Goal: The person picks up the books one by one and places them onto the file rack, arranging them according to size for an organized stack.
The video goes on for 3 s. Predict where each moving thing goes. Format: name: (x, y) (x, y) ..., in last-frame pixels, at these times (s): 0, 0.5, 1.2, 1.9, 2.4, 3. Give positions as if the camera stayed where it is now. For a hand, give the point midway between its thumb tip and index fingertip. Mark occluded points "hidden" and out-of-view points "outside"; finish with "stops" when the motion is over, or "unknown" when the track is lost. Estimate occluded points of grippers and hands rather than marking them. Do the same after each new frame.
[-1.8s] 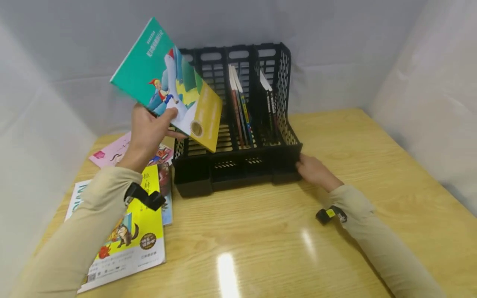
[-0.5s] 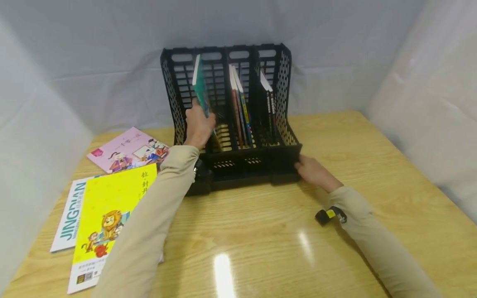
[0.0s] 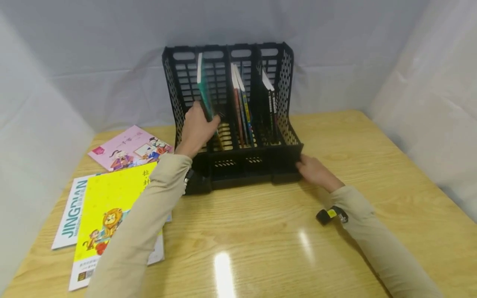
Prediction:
yellow book with lion cover: (114, 219) (114, 219) (122, 218) (136, 218) (135, 213) (123, 170)
left hand: (207, 113) (162, 167) (99, 212) (110, 194) (114, 184) (99, 155)

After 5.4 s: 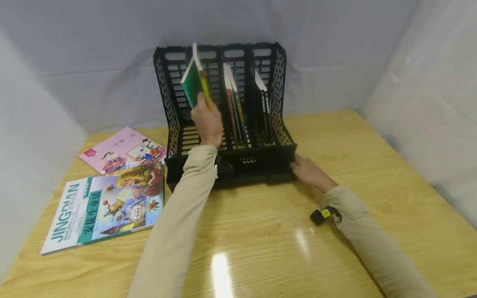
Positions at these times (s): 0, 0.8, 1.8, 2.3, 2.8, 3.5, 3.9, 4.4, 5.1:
yellow book with lion cover: (204, 86) (205, 96) stops
white and teal JINGDIAN book: (106, 206) (106, 206) (106, 206) (106, 206) (106, 206) (105, 202) (106, 187) (113, 180) (82, 150)
left hand: (206, 99) (210, 132) (210, 132) (203, 131) (161, 176) (108, 218) (103, 198) (120, 186) (88, 165)

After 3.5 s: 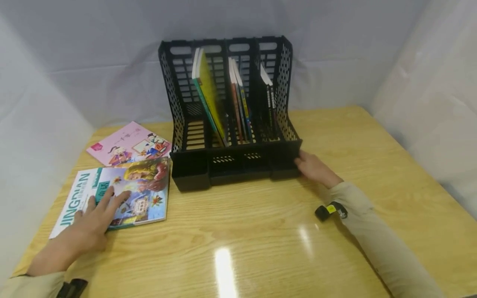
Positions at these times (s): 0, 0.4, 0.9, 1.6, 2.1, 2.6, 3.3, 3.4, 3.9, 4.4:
white and teal JINGDIAN book: (113, 195) (113, 181) (120, 174) (90, 144) (106, 105) (154, 92) (158, 74) (160, 73) (169, 75) (173, 84)
left hand: (115, 211) (110, 192) (126, 180) (95, 159) (115, 127) (153, 116) (151, 93) (152, 91) (164, 91) (178, 104)

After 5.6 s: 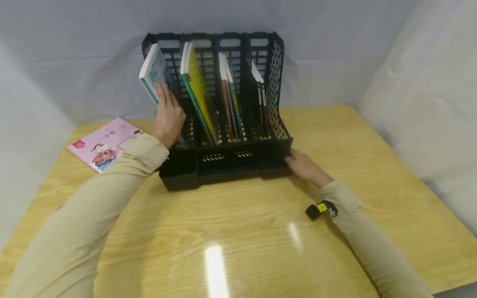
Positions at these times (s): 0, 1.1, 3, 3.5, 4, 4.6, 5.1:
pink storybook: (107, 145) (107, 145) (113, 146) (98, 134) (71, 113) (80, 106) (129, 89)
left hand: (169, 107) (163, 124) (104, 143) unknown

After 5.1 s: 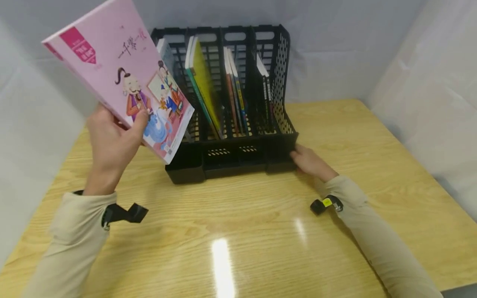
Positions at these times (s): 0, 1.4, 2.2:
pink storybook: (128, 79) (167, 64) hidden
left hand: (139, 100) (173, 83) unknown

